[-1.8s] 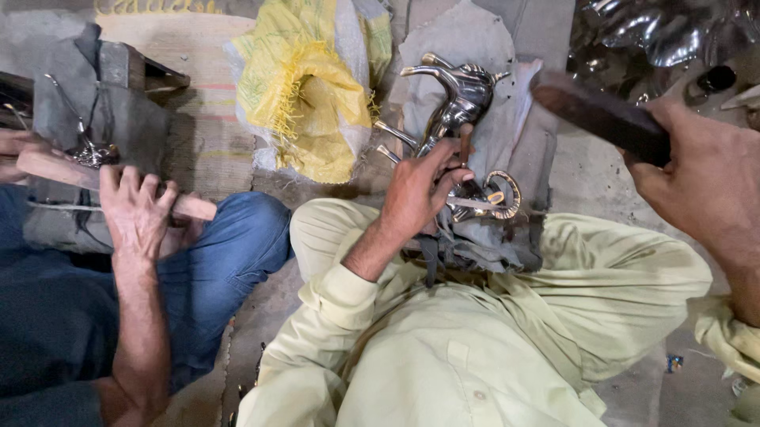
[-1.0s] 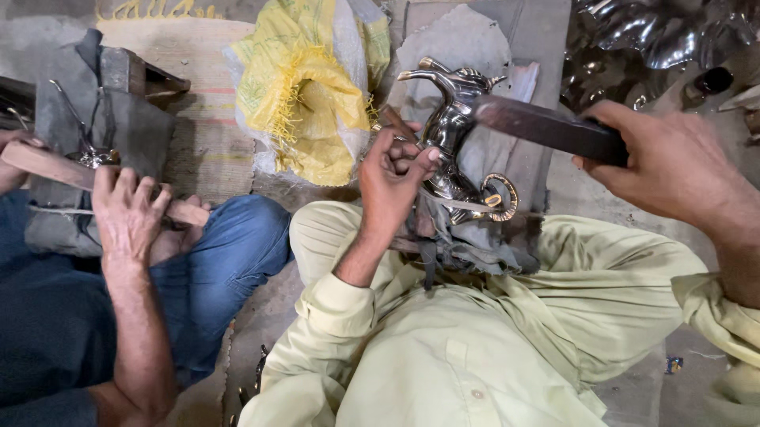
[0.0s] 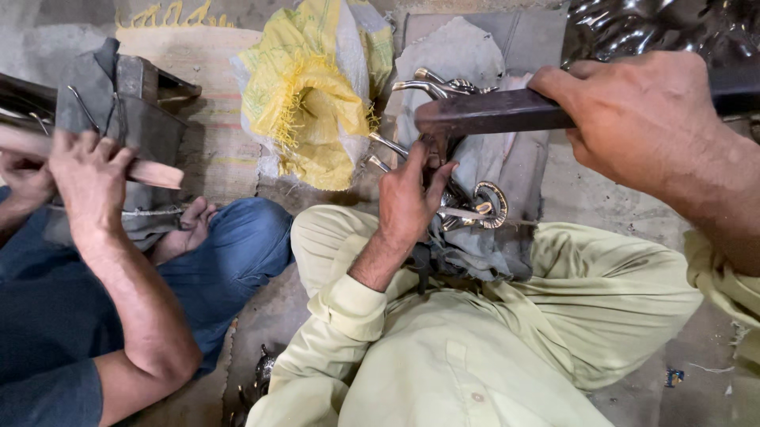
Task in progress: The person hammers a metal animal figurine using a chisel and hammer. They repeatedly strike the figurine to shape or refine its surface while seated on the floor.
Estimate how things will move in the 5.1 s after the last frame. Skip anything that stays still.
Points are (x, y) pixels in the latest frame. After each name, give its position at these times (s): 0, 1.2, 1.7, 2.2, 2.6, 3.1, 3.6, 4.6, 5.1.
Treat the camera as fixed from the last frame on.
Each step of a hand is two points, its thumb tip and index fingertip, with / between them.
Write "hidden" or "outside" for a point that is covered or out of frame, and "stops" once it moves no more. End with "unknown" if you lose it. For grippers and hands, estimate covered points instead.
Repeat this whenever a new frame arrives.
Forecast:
dark wooden mallet bar: (582, 104) (597, 114) (613, 129) (606, 129) (583, 95) (588, 104) (601, 130) (605, 165) (576, 123)
small brown chisel: (435, 154) (481, 145) (489, 146) (471, 145) (447, 147) (452, 146) (479, 151) (452, 145) (432, 158)
left hand: (454, 165)/(430, 151) (474, 174)/(476, 141) (476, 174)/(485, 142) (467, 167)/(463, 136) (456, 165)/(436, 147) (460, 165)/(445, 148) (472, 179)/(474, 147) (460, 169)/(445, 147) (452, 173)/(430, 165)
right hand: (580, 120)/(549, 82) (590, 144)/(603, 112) (597, 163)/(620, 126) (601, 149)/(596, 107) (586, 117)/(564, 82) (594, 128)/(573, 87) (598, 154)/(607, 121) (587, 190)/(609, 159) (577, 127)/(557, 111)

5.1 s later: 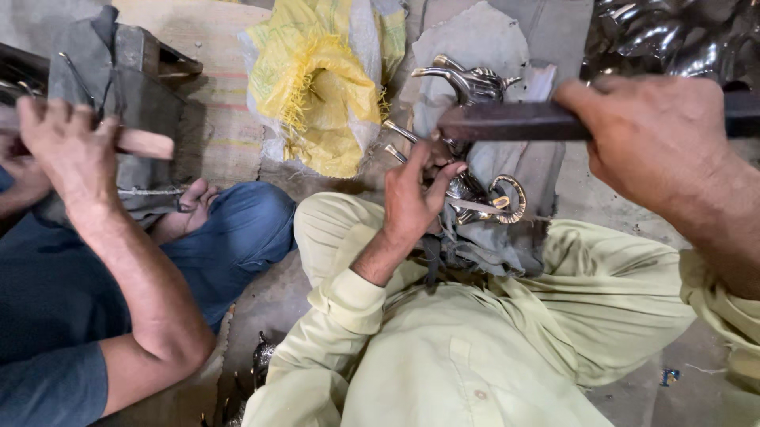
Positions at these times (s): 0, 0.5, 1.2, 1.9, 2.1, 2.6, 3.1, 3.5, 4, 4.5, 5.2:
dark wooden mallet bar: (594, 120) (589, 116) (621, 142) (604, 213) (602, 209) (599, 196) (624, 136) (620, 192) (629, 195) (642, 178) (637, 154)
small brown chisel: (442, 149) (444, 167) (501, 155) (512, 163) (516, 166) (464, 145) (485, 149) (511, 164) (516, 160) (492, 145) (509, 155)
left hand: (462, 165)/(440, 156) (460, 175)/(447, 160) (483, 175)/(500, 146) (490, 184)/(511, 155) (490, 185)/(508, 163) (469, 171)/(459, 145) (479, 173)/(479, 147) (489, 189)/(506, 159) (492, 185)/(514, 154) (486, 174)/(483, 145) (492, 179)/(507, 146)
right hand: (595, 124)/(576, 107) (588, 125)/(575, 94) (614, 165)/(629, 130) (592, 229)/(611, 212) (590, 222)/(606, 203) (582, 211)/(599, 185) (621, 156)/(616, 122) (613, 209)/(622, 183) (594, 203)/(616, 190) (596, 198)/(616, 187) (615, 176)/(637, 141)

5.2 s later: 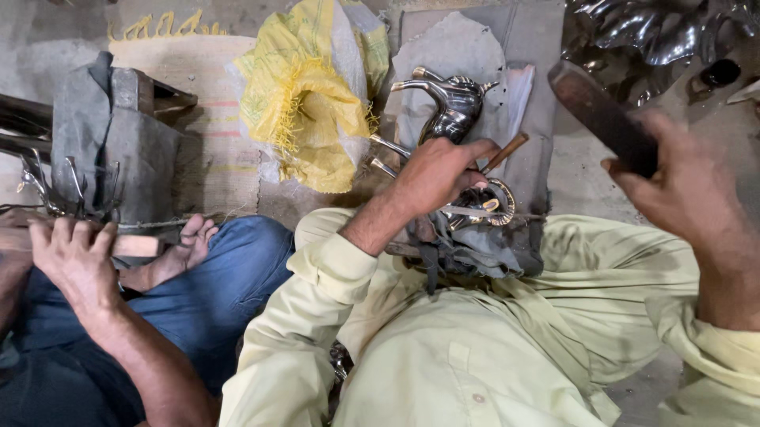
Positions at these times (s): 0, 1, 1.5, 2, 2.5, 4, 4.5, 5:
dark wooden mallet bar: (629, 142) (586, 144) (604, 133) (609, 109) (609, 87) (604, 165) (534, 187) (534, 188)
small brown chisel: (500, 155) (474, 136) (492, 139) (478, 142) (468, 144) (451, 135) (397, 138) (390, 119)
left hand: (486, 180)/(497, 147) (472, 165)/(467, 134) (476, 170)/(489, 135) (472, 171)/(469, 138) (468, 170)/(459, 143) (466, 159)/(466, 133) (423, 165)/(409, 147) (415, 142)/(404, 121)
right hand: (609, 166)/(627, 129) (563, 157)/(580, 122) (597, 160)/(612, 126) (588, 135)/(607, 99) (584, 109)/(601, 69) (600, 185)/(603, 154) (512, 207)/(520, 208) (508, 205)/(517, 213)

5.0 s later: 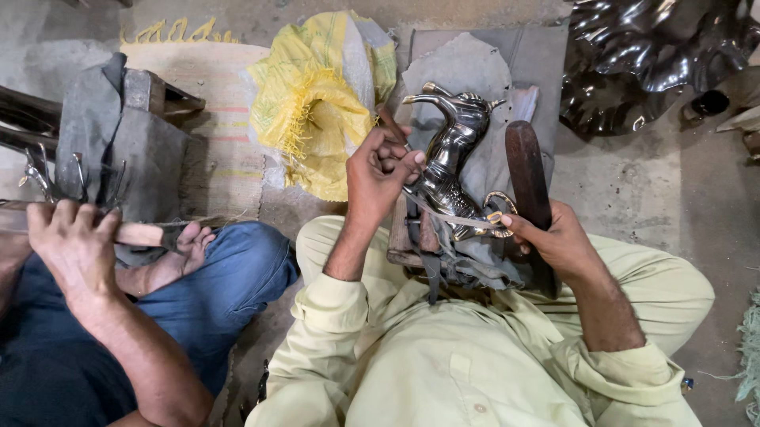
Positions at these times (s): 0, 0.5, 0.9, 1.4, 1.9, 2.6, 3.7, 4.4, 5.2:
dark wooden mallet bar: (533, 204) (563, 193) (602, 147) (609, 153) (625, 154) (601, 170) (615, 158) (542, 221) (543, 206)
small brown chisel: (395, 130) (500, 114) (504, 119) (510, 124) (514, 131) (508, 132) (496, 140) (328, 183) (391, 189)
left hand: (419, 154)/(409, 133) (488, 143)/(496, 108) (486, 144)/(501, 111) (487, 143)/(505, 115) (488, 149)/(506, 122) (484, 152)/(493, 126) (477, 161)/(489, 133) (344, 178)/(347, 176) (394, 197)/(392, 184)
right hand: (508, 219)/(516, 227) (540, 206)/(545, 188) (585, 164)/(605, 129) (593, 171)/(612, 134) (596, 175)/(625, 149) (586, 193)/(605, 158) (597, 169)/(615, 141) (517, 230)/(522, 221) (504, 210)/(517, 207)

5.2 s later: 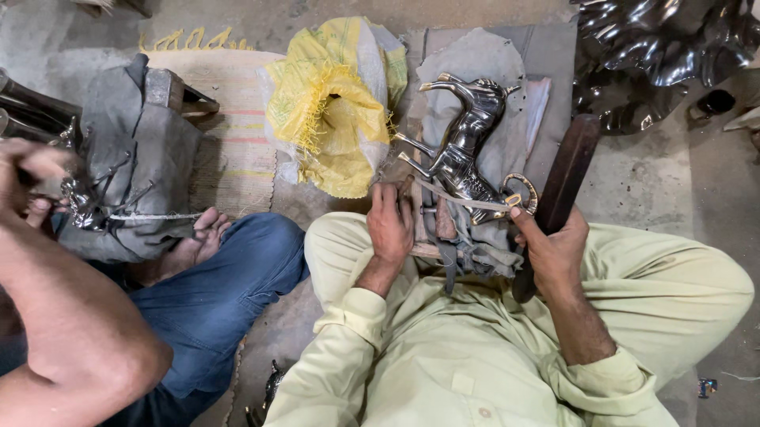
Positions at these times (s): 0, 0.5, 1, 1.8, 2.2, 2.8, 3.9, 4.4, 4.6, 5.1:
dark wooden mallet bar: (556, 204) (605, 208) (717, 204) hidden hidden hidden hidden hidden hidden hidden
small brown chisel: (401, 190) (410, 181) (411, 183) (410, 194) (409, 195) (413, 196) (393, 157) (422, 138) (421, 173) (353, 185)
shiny metal ram figurine: (464, 147) (464, 147) (464, 147) (464, 147) (464, 147) (464, 147) (473, 180) (474, 183) (474, 184) (474, 195)
thin grey strap: (475, 204) (475, 204) (475, 204) (475, 204) (475, 204) (475, 204) (475, 204) (482, 228) (485, 230) (486, 234)
left hand: (404, 198)/(402, 185) (408, 191)/(404, 178) (409, 195)/(405, 183) (405, 204)/(404, 191) (404, 204)/(404, 190) (409, 206)/(408, 192) (417, 152)/(405, 154) (440, 141)/(420, 138) (432, 156)/(415, 158) (357, 197)/(359, 183)
right hand: (516, 209)/(529, 206) (584, 200)/(582, 199) (737, 223)/(743, 220) (714, 184)/(718, 186) (684, 168)/(686, 173) (652, 160)/(649, 149) (551, 204)/(544, 216) (548, 204)/(543, 215) (544, 207)/(541, 219) (665, 231)/(670, 221)

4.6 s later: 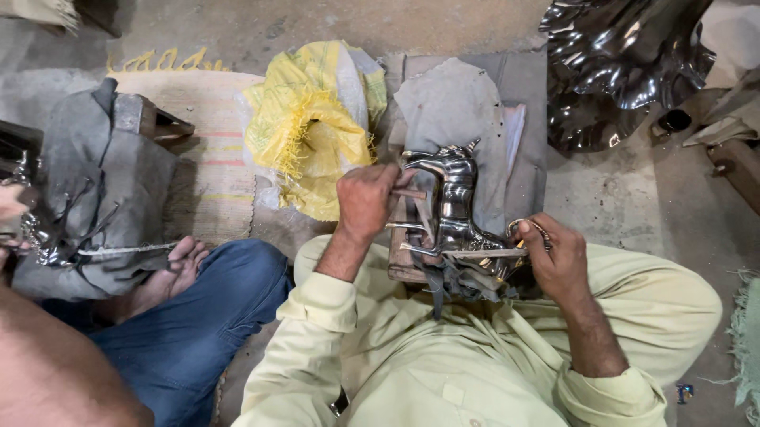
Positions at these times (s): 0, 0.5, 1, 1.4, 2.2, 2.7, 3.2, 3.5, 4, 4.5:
dark wooden mallet bar: hidden hidden hidden hidden (605, 202) (578, 164) (614, 142) (600, 165) (583, 182) (598, 151)
small brown chisel: (404, 192) (335, 206) (335, 205) (358, 204) (453, 162) (449, 188) (467, 170) (473, 171) (470, 160) (454, 172)
left hand: (414, 175)/(397, 178) (340, 218)/(341, 204) (351, 219)/(345, 201) (376, 217)/(369, 194) (460, 185)/(446, 162) (465, 190)/(455, 175) (462, 188)/(461, 163) (469, 191)/(464, 169) (468, 183)/(462, 158) (460, 187)/(448, 169)
right hand: (524, 223)/(521, 234) (636, 242)/(640, 232) (634, 306)/(636, 309) (619, 294)/(618, 301) (596, 228)/(590, 213) (571, 171)/(573, 136) (596, 160)/(599, 123) (598, 173)/(595, 142) (570, 196)/(583, 171) (589, 157)/(594, 138)

